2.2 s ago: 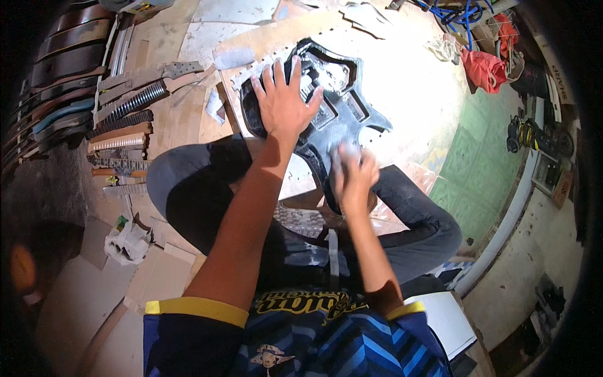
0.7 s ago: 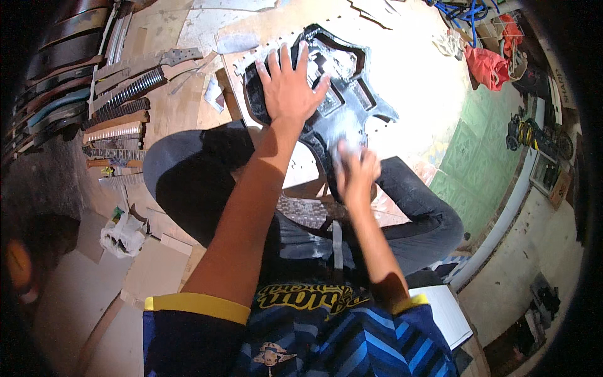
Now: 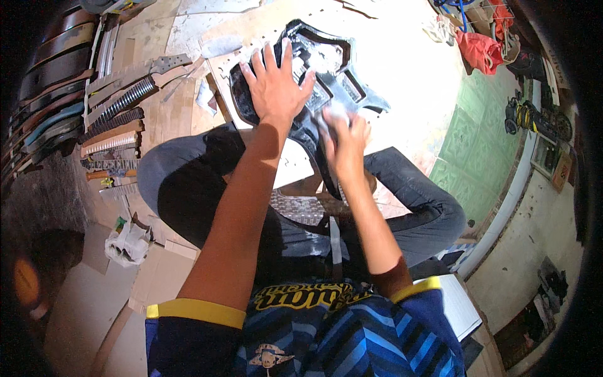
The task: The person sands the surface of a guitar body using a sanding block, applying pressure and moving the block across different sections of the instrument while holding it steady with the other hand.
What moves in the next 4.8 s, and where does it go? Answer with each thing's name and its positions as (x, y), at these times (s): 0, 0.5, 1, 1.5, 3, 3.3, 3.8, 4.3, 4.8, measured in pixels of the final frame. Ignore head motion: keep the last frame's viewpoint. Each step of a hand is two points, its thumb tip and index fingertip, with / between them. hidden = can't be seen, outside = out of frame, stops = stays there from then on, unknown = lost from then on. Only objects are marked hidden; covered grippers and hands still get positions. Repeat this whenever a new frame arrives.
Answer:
gray sandpaper block: (335, 115) (340, 160) (331, 127) (339, 95) (340, 120) (352, 104) (345, 148) (354, 128) (349, 96)
right hand: (329, 143)/(327, 124) (332, 167)/(330, 151) (328, 149)/(323, 127) (332, 119)/(335, 99) (334, 139)/(333, 119) (347, 130)/(352, 108) (342, 155)/(342, 136) (350, 144)/(351, 125) (342, 121)/(343, 102)

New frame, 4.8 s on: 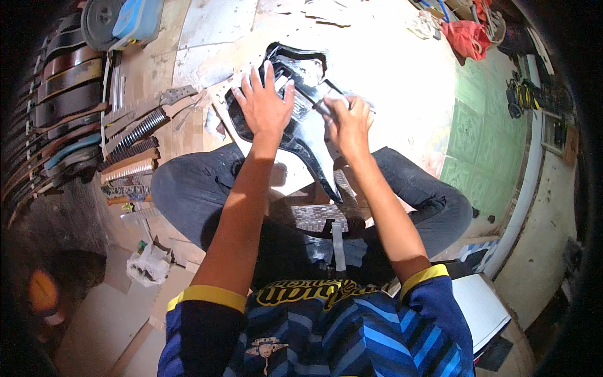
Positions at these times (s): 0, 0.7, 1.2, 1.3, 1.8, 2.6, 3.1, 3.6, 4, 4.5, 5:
gray sandpaper block: (332, 105) (386, 158) (376, 159) (372, 158) stops
left hand: (290, 87)/(267, 66) (339, 173)/(341, 143) (338, 166)/(338, 134) (335, 175)/(340, 142) (323, 172)/(324, 132) (322, 135)/(314, 102) (302, 120)/(291, 92) (304, 142)/(296, 111) (309, 145)/(296, 115) (309, 151)/(295, 120) (313, 153)/(301, 119)
right hand: (330, 129)/(326, 111) (380, 161)/(393, 148) (368, 161)/(382, 148) stops

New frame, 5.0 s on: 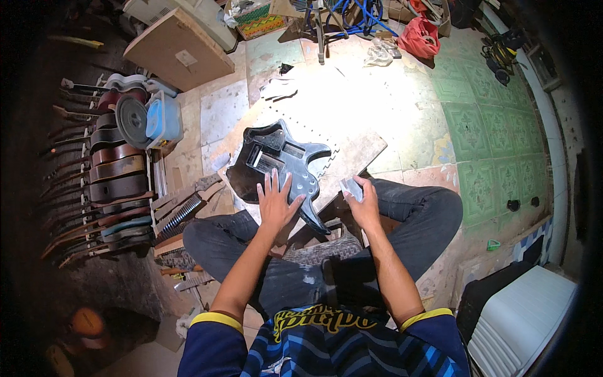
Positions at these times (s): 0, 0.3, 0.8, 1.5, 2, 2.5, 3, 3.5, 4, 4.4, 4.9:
black electric guitar body: (276, 168) (276, 168) (277, 168) (276, 168) (275, 168) (276, 168) (276, 170) (275, 168) (278, 166) (284, 163) (292, 171)
gray sandpaper block: (352, 188) (354, 189) (354, 189) (352, 189) (352, 189) (351, 189) (349, 189) (353, 189) (356, 187) (374, 180) (370, 183)
right hand: (347, 194)/(355, 177) (348, 193)/(357, 178) (348, 194)/(357, 178) (346, 194)/(355, 178) (345, 193)/(355, 177) (344, 194)/(354, 177) (344, 195)/(354, 180) (346, 194)/(356, 178) (350, 190)/(360, 175) (367, 182)/(380, 170) (364, 186)/(375, 173)

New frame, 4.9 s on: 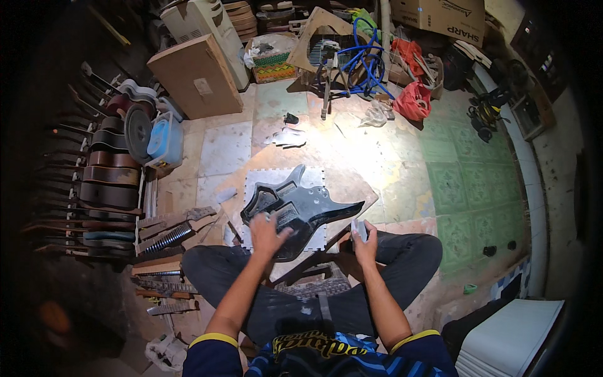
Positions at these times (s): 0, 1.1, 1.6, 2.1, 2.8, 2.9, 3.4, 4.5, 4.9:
black electric guitar body: (290, 213) (305, 225) stops
gray sandpaper block: (359, 230) (359, 221) (328, 193) (350, 165) (350, 165) (346, 170) (328, 225) (320, 201) (322, 201)
left hand: (289, 232)/(274, 210) (264, 234)/(265, 214) (285, 214)/(269, 204) (288, 219)/(276, 215) (289, 221)/(277, 217) (289, 219)/(277, 216) stops
right hand: (354, 232)/(364, 222) (354, 222)/(363, 211) (326, 201)/(324, 186) (350, 171)/(351, 158) (352, 170)/(353, 159) (347, 177)/(347, 164) (326, 237)/(322, 223) (325, 223)/(322, 208) (325, 215)/(324, 199)

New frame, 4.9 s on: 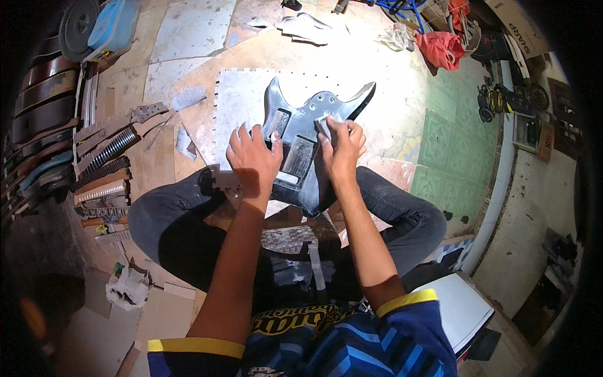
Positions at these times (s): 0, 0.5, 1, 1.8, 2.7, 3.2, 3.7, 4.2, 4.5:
gray sandpaper block: (326, 126) (322, 174) (308, 206) (307, 201) (310, 191) (316, 155) (327, 125) (316, 159) (324, 125)
right hand: (325, 145)/(330, 124) (315, 185)/(315, 170) (308, 213)/(304, 198) (305, 216)/(300, 203) (308, 208)/(303, 193) (319, 170)/(319, 153) (327, 134)/(331, 118) (317, 174)/(317, 157) (323, 138)/(328, 122)

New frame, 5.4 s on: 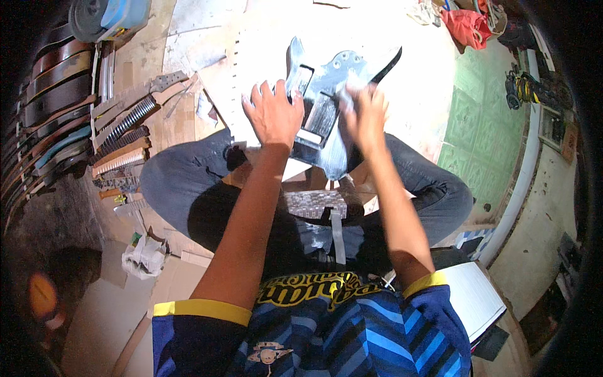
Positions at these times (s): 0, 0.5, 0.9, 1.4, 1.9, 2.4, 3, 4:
black electric guitar body: (324, 111) (321, 110) (317, 108) (313, 105) (302, 105) (312, 105) (311, 107) (316, 99)
gray sandpaper block: (349, 92) (341, 97) (344, 169) (399, 154) (392, 152) (388, 150) (386, 150) (381, 144)
left hand: (296, 93)/(278, 81) (290, 93)/(274, 80) (331, 74)/(317, 48) (346, 157)/(355, 124) (328, 192)/(338, 163) (343, 104)/(341, 72) (335, 55)/(318, 28) (297, 155)/(307, 125)
right hand: (345, 109)/(347, 91) (344, 110)/(343, 92) (338, 182)/(348, 163) (394, 151)/(408, 144) (390, 152)/(401, 144) (386, 150)/(395, 141) (383, 149)/(393, 140) (392, 143)/(389, 135)

